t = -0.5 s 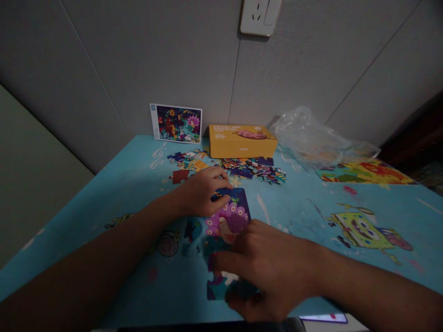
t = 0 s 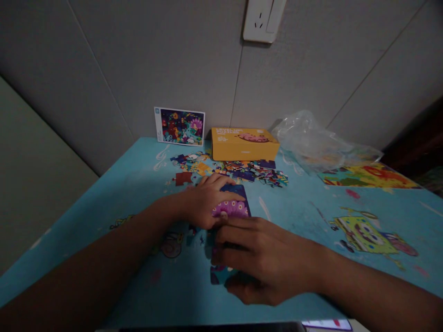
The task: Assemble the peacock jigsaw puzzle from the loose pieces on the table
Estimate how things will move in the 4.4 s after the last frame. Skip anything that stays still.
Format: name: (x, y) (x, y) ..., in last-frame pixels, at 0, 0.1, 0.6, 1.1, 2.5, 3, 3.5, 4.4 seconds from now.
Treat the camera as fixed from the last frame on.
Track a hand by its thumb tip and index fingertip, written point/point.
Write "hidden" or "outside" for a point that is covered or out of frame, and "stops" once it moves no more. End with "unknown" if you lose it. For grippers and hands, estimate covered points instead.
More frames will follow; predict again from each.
teal puzzle piece with white animal: (221, 273) (218, 274) (227, 266) (223, 315) hidden hidden hidden hidden
left hand: (225, 221)/(243, 202) (224, 221)/(243, 202) (220, 227)/(243, 204) (229, 237)/(245, 204) (230, 237)/(245, 204) (230, 233)/(245, 203) (229, 201)/(239, 197) (195, 163)/(195, 165)
right hand: (229, 287)/(216, 265) (231, 284)/(216, 271) (233, 285)/(218, 256) (230, 298)/(250, 290) unknown

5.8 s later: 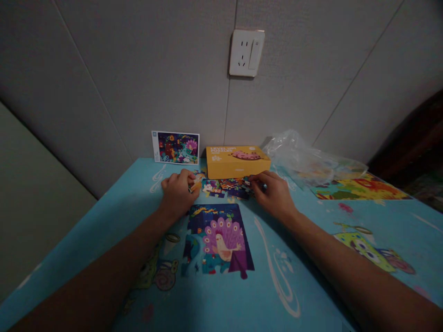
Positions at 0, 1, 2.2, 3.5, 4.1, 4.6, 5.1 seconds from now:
blue puzzle piece with green plant: hidden (224, 198) (249, 288) (247, 303) stops
left hand: (198, 188)/(194, 180) (216, 204)/(224, 183) (230, 285)/(245, 235) (231, 285)/(246, 232) (240, 287)/(249, 234) (236, 282)/(248, 233) (235, 269)/(246, 231)
right hand: (253, 182)/(249, 183) (228, 200)/(235, 210) (234, 258)/(252, 268) (246, 292)/(266, 276) (247, 287)/(265, 280) (257, 296)/(274, 285) (265, 294)/(275, 277)

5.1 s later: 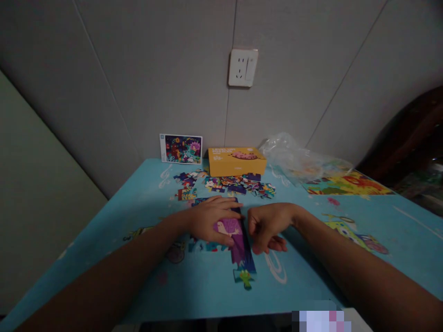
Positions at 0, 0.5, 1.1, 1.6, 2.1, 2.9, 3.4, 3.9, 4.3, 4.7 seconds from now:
left hand: (233, 250)/(243, 221) (233, 241)/(242, 219) (234, 237)/(241, 219) (236, 234)/(240, 222) (233, 226)/(241, 217) (160, 165)/(158, 163) unknown
right hand: (256, 262)/(267, 254) (256, 262)/(265, 254) (255, 261)/(265, 253) (239, 243)/(251, 239) (246, 181)/(255, 193) (250, 181)/(258, 192) (246, 187)/(255, 199) (244, 187)/(253, 197) (239, 186)/(244, 194) (235, 186)/(242, 195)

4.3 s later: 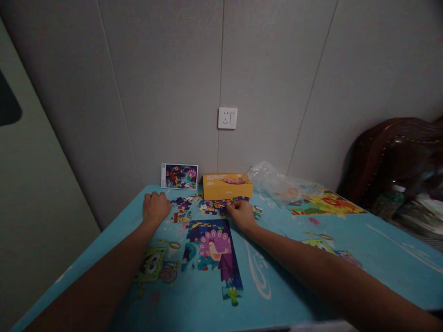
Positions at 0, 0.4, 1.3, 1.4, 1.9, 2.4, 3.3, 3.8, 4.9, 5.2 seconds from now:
teal puzzle piece with yellow leaves: hidden hidden hidden hidden hidden hidden (222, 215) (216, 219) (215, 220) (223, 275)
orange patterned puzzle piece: (182, 218) (185, 215) (193, 208) (194, 207) (211, 217) (211, 218) hidden hidden hidden hidden
left hand: (167, 200)/(165, 199) (186, 205)/(194, 203) (190, 212)/(190, 211) (194, 206)/(195, 208) (208, 213)/(211, 214) (212, 226)/(217, 209) (204, 255)/(218, 214) (211, 226)/(217, 205) (208, 221)/(216, 211) (215, 244)/(222, 236)
right hand: (229, 207)/(234, 215) (225, 208)/(231, 216) (221, 215)/(231, 223) (218, 215)/(221, 219) (215, 219)/(221, 225) (218, 222)/(221, 225) (227, 211)/(231, 217) (223, 219)/(228, 222) (218, 218)/(223, 218) (223, 266)/(233, 267)

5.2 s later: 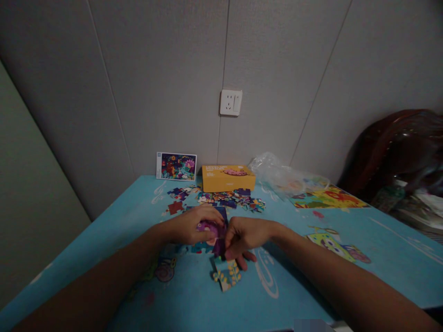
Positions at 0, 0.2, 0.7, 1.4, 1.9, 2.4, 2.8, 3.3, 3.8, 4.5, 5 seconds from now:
teal puzzle piece with yellow leaves: (227, 273) (229, 301) (227, 306) (219, 300) (219, 295) (238, 220) (242, 219) stops
dark blue puzzle piece: hidden hidden hidden hidden hidden hidden hidden hidden (232, 194) (219, 208) (218, 209)
left hand: (217, 238)/(224, 230) (215, 273)/(230, 234) (211, 299)/(232, 241) (211, 301)/(234, 241) (212, 300)/(235, 238) (221, 273)/(232, 233) (215, 239)/(216, 211) (218, 241)/(220, 213) (216, 218)/(216, 195) (212, 211)/(212, 202) (212, 208)/(212, 208)
right hand: (227, 263)/(237, 263) (233, 296)/(246, 287) (231, 305)/(244, 284) (235, 318)/(246, 285) (234, 311)/(240, 283) (243, 225)/(255, 229) (242, 219)/(254, 213) (242, 197)/(241, 194) (232, 199)/(236, 190) (222, 217)/(219, 204) (225, 208)/(220, 208)

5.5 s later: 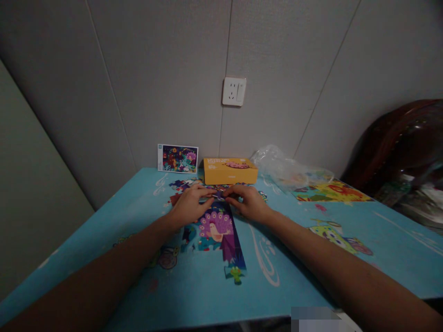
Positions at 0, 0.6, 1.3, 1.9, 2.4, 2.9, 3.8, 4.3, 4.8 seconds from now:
red and blue puzzle piece: hidden hidden hidden (235, 190) (243, 188) (232, 188) (243, 187) hidden hidden
left hand: (212, 199)/(217, 193) (207, 195)/(206, 184) (204, 194)/(205, 186) (216, 208)/(221, 183) (210, 198)/(205, 180) (217, 210)/(221, 183) (202, 188)/(200, 186) (195, 177)/(203, 180) (206, 192)/(204, 187)
right hand: (228, 199)/(224, 199) (234, 198)/(235, 187) (242, 192)/(241, 185) (229, 197)/(228, 181) (238, 192)/(243, 186) (234, 186)/(237, 194) (242, 192)/(248, 191) (238, 189)/(244, 189) (238, 191)/(244, 186)

